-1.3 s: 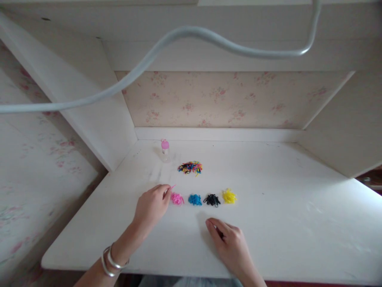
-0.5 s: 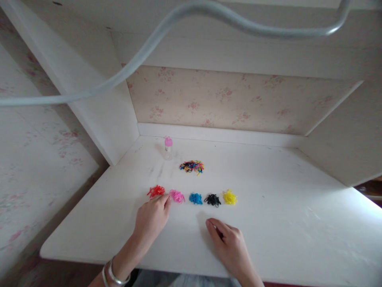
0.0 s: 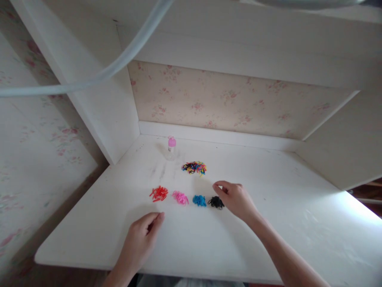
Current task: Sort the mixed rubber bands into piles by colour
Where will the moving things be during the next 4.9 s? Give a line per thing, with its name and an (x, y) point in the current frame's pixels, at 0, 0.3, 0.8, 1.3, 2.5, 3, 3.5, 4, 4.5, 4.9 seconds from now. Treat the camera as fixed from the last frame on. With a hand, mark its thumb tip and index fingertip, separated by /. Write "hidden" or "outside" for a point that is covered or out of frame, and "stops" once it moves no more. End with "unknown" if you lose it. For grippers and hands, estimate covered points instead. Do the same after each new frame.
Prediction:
yellow rubber band: hidden hidden hidden (205, 169) (236, 199) hidden hidden hidden hidden hidden
yellow rubber band: hidden hidden hidden hidden hidden hidden hidden (228, 191) (237, 193) hidden
left hand: (162, 217)/(161, 228) (162, 216)/(160, 229) (162, 217)/(159, 230) (163, 217)/(160, 230) (166, 218)/(165, 228) (190, 200)/(188, 207) (205, 178)/(200, 176) (227, 190)/(225, 190) (237, 188)/(236, 191) (190, 214)/(189, 218)
right hand: (216, 186)/(213, 188) (209, 173)/(207, 174) (206, 168)/(205, 169) (206, 168)/(205, 168) (242, 201)/(236, 199) (252, 213)/(245, 211) (257, 217)/(251, 215) (256, 217)/(250, 215) (258, 217)/(250, 216) (253, 218)/(246, 218)

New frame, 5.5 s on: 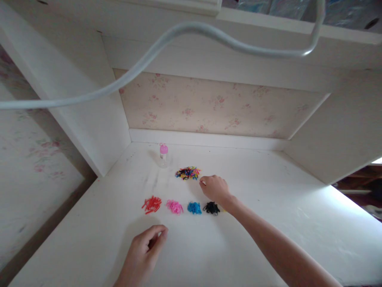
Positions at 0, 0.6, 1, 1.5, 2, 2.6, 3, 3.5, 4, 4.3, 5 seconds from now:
blue rubber band: hidden (199, 179) (197, 194) (188, 206) (184, 209) (184, 209) (184, 207) (182, 208) (182, 207) (184, 207) (186, 210)
left hand: (167, 233)/(168, 236) (167, 235)/(170, 239) (169, 236)/(171, 239) (169, 236)/(172, 239) (170, 236)/(171, 240) (173, 237)/(174, 242) (172, 238)/(175, 239) (171, 237)/(174, 242) (172, 237)/(176, 236) stops
right hand: (203, 183)/(201, 184) (201, 178)/(201, 181) (201, 196)/(200, 201) (192, 211)/(192, 216) (192, 216)/(193, 221) (193, 225)/(189, 221) (192, 218)/(187, 214) (193, 221)/(187, 217) (191, 223)/(184, 213) (192, 214)/(186, 210) (198, 217)/(188, 211)

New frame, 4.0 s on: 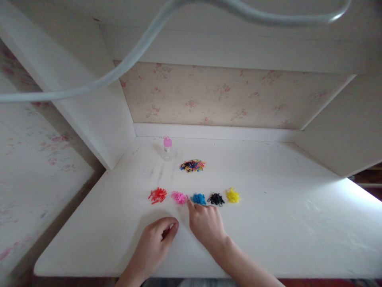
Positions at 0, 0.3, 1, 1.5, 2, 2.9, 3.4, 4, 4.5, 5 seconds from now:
pink rubber band: hidden hidden hidden hidden hidden hidden (183, 168) (176, 190) (178, 197) hidden
left hand: (178, 225)/(182, 224) (177, 225)/(181, 224) (177, 225)/(181, 226) (186, 186)/(187, 188) (187, 173)/(185, 170) (188, 173)/(186, 169) (183, 170)/(181, 168) (175, 192)/(175, 193) (177, 201)/(177, 201) (173, 203)/(174, 204)
right hand: (196, 213)/(189, 203) (197, 204)/(191, 200) (202, 208)/(193, 202) (222, 227)/(214, 222) (222, 228)/(213, 224) stops

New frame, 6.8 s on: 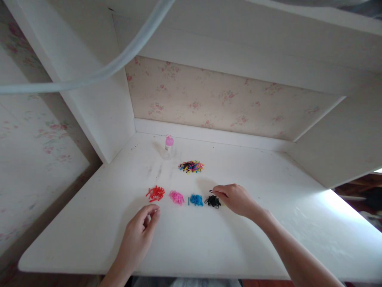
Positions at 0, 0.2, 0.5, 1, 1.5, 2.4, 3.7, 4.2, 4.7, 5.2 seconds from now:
left hand: (159, 213)/(158, 211) (160, 213)/(159, 211) (161, 213)/(160, 211) (181, 195)/(182, 197) (193, 173)/(188, 171) (228, 191)/(227, 193) (175, 223)/(177, 224) (175, 223)/(179, 225) (175, 223)/(179, 227) (175, 223)/(178, 229)
right hand: (217, 191)/(215, 196) (222, 197)/(221, 204) (223, 197)/(222, 204) (231, 220)/(225, 222) (234, 224)/(225, 222) (234, 224)/(226, 222) (212, 177)/(209, 178) (201, 169)/(201, 171) (200, 168)/(201, 171) (205, 170)/(203, 170)

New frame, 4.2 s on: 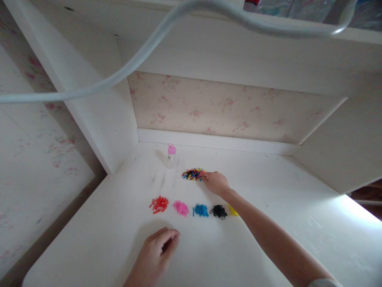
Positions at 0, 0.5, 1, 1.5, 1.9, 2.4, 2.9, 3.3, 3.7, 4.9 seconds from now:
yellow rubber band: hidden hidden hidden hidden (210, 178) (239, 203) hidden hidden hidden hidden
left hand: (179, 237)/(184, 239) (180, 237)/(184, 241) (179, 237)/(183, 243) (180, 236)/(183, 243) (179, 238)/(183, 245) (181, 240)/(184, 244) (187, 226)/(188, 231) (191, 187)/(190, 189) (189, 179)/(187, 178) (226, 197)/(223, 199)
right hand: (204, 177)/(205, 179) (203, 177)/(204, 179) (208, 178)/(206, 178) (206, 178)/(204, 177) (213, 178)/(211, 181) (244, 203)/(239, 204) (256, 212)/(251, 211) (263, 224)/(258, 221) (261, 224)/(256, 222) (260, 223)/(254, 222)

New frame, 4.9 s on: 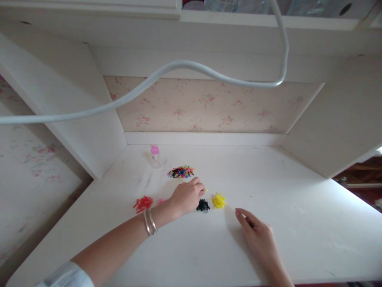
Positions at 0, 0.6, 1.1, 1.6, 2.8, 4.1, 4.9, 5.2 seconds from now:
yellow rubber band: (206, 192) (217, 195) hidden hidden hidden hidden hidden hidden
black rubber band: hidden hidden hidden (193, 176) (204, 198) hidden hidden hidden
left hand: (204, 191)/(204, 194) (215, 195)/(214, 199) (169, 228)/(173, 227) (154, 229)/(159, 228) (156, 232)/(163, 232) (173, 195)/(175, 198) (187, 176)/(188, 178) (179, 176)/(181, 177)
right hand: (238, 213)/(235, 213) (238, 215)/(235, 214) (230, 204)/(228, 205) (195, 176)/(194, 176) (209, 201)/(208, 205) (221, 221)/(219, 221) stops

